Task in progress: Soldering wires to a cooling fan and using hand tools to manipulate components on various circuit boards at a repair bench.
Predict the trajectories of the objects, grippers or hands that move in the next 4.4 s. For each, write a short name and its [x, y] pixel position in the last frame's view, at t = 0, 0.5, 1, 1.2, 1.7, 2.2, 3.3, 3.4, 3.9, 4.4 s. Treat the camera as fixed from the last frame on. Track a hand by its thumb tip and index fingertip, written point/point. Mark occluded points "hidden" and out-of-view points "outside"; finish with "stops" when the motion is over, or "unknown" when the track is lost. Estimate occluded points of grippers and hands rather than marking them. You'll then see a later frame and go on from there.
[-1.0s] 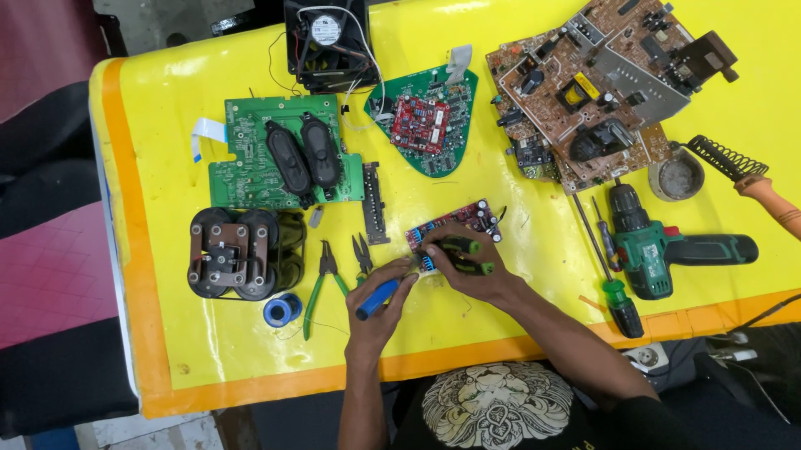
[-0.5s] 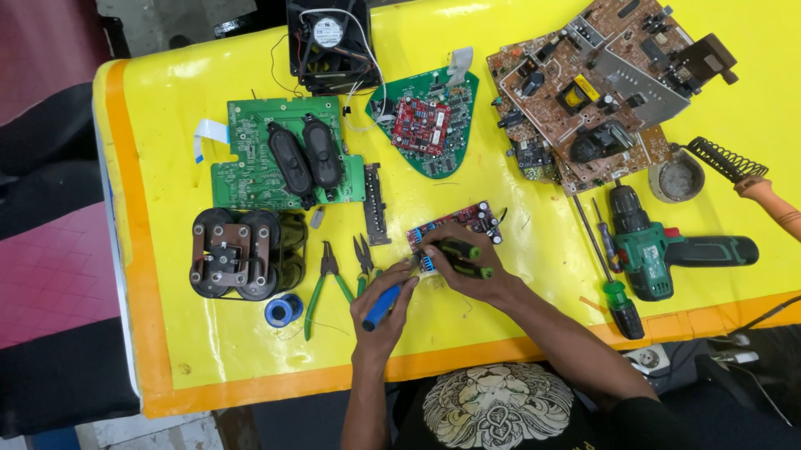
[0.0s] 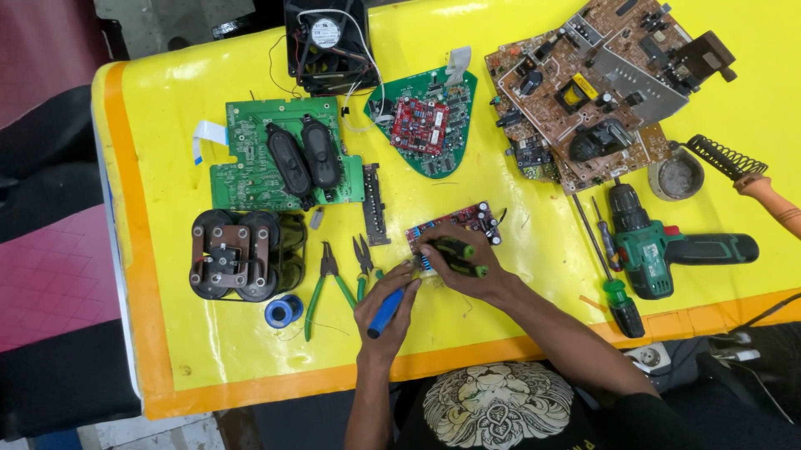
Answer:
blue-handled hand tool: [389, 306] [374, 305] [368, 278] [363, 274] [366, 274] [361, 270] [412, 254] stops
black and lime-green pliers: [456, 256] [469, 254] [459, 255] [463, 254] [461, 255] [458, 256] [516, 231] [509, 232] [506, 244] [508, 243]
left hand: [418, 283]/[414, 278] [405, 282]/[401, 276] [404, 265]/[397, 260] [396, 258]/[390, 252] [400, 259]/[394, 253] [396, 252]/[389, 248] [446, 240]/[441, 233] stops
right hand: [422, 245]/[416, 242] [436, 241]/[426, 240] [430, 248]/[422, 245] [430, 247]/[421, 248] [426, 243]/[417, 241] [426, 244]/[417, 242] [483, 215]/[473, 215] [478, 212]/[468, 215] [476, 222]/[465, 222] [477, 220]/[469, 220]

